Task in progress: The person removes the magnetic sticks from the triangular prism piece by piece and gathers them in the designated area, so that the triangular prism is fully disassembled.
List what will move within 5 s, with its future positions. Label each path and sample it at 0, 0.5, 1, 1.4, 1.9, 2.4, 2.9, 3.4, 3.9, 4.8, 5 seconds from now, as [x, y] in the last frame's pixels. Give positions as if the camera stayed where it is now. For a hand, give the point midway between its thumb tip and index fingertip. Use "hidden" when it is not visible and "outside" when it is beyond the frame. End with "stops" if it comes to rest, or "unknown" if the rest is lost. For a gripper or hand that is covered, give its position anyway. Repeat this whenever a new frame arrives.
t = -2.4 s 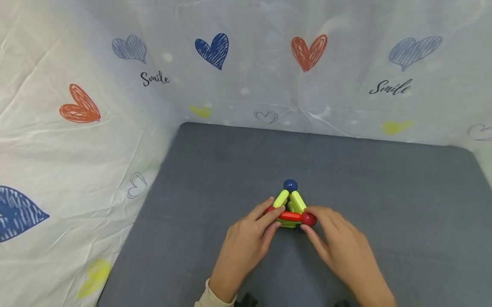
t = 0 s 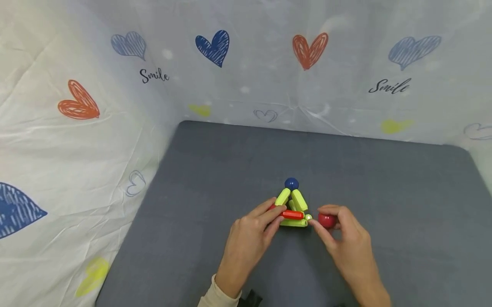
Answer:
red magnetic ball: [327, 220] [341, 183] [341, 159] [339, 148] stops
short lime magnetic stick: [299, 200] [299, 200] [299, 200] [299, 200] [299, 200] [299, 200] [299, 199] [305, 196] [312, 194] [318, 160] [315, 153]
right hand: [316, 218] [336, 184] [338, 158] [337, 148] [336, 145] [305, 174] [294, 198] [297, 195] [303, 191] [317, 161] [316, 153]

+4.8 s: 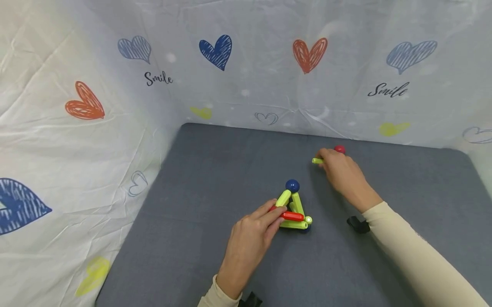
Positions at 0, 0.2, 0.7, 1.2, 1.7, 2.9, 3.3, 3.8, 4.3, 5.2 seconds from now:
short lime magnetic stick: [318, 161] [316, 155] [314, 151] [315, 150] [319, 151] stops
short red magnetic stick: [293, 217] [293, 217] [293, 217] [293, 217] [293, 217] [293, 216] [294, 218] [308, 212] [331, 190] [320, 161]
right hand: [317, 163] [316, 156] [315, 150] [316, 151] [310, 148] [289, 223] [290, 223] [303, 218] [330, 194] [319, 163]

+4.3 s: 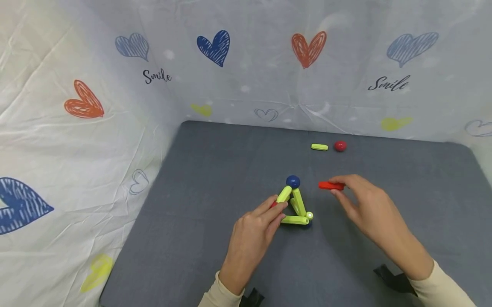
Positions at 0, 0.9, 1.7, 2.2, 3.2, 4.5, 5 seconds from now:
short red magnetic stick: [331, 186] [320, 157] stops
short lime magnetic stick: [310, 216] [310, 216] [310, 216] [310, 216] [312, 216] [318, 221] [327, 197]
right hand: [330, 190] [320, 159] [319, 157] [319, 158] [311, 220] [312, 224] [320, 201]

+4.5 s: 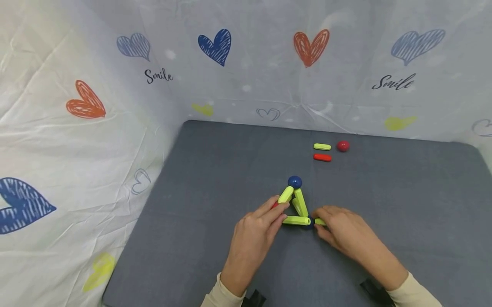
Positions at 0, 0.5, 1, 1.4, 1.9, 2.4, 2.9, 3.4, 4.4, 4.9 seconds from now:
short lime magnetic stick: [321, 222] [329, 198] [323, 176] [320, 168] stops
long lime magnetic stick: [296, 220] [296, 220] [296, 220] [296, 220] [296, 220] [296, 220] [296, 220] [296, 220] [290, 230] [290, 230]
right hand: [314, 225] [322, 201] [321, 178] [318, 170] [319, 168] [319, 167] [319, 168] [310, 188] [284, 233] [285, 231]

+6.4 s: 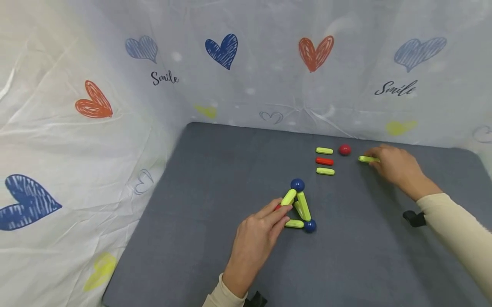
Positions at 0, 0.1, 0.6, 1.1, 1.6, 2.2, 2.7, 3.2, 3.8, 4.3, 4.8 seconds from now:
blue magnetic ball: [298, 185] [298, 185] [298, 185] [298, 185] [303, 191] [312, 209] [312, 211] [315, 212] [319, 207] [325, 196] [346, 176]
short lime magnetic stick: [289, 197] [289, 197] [289, 197] [289, 197] [290, 199] [294, 206] stops
magnetic stick-and-ball prism frame: [297, 212] [297, 213] [297, 212] [297, 212] [297, 215] [293, 223] stops
left hand: [289, 215] [289, 215] [289, 216] [289, 215] [288, 216] [282, 206] stops
right hand: [368, 161] [367, 157] [366, 155] [318, 165] [298, 195] [307, 213] [308, 215] [310, 215] [311, 211] [317, 199] [341, 179]

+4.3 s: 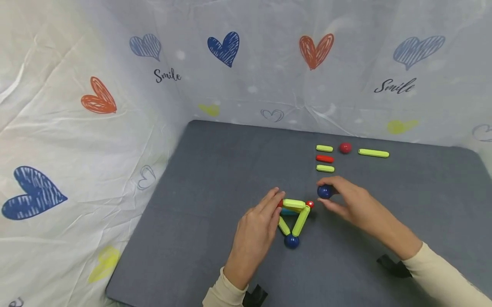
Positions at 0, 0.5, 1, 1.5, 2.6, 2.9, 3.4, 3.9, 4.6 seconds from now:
blue magnetic ball: [324, 192] [346, 172] [347, 161] stops
short lime magnetic stick: [294, 204] [294, 204] [294, 204] [294, 204] [294, 203] [293, 203] [294, 203] [314, 188] [331, 176]
right hand: [316, 195] [340, 176] [342, 163] [343, 163] [286, 206] [284, 205] [283, 204] [302, 190] [325, 177]

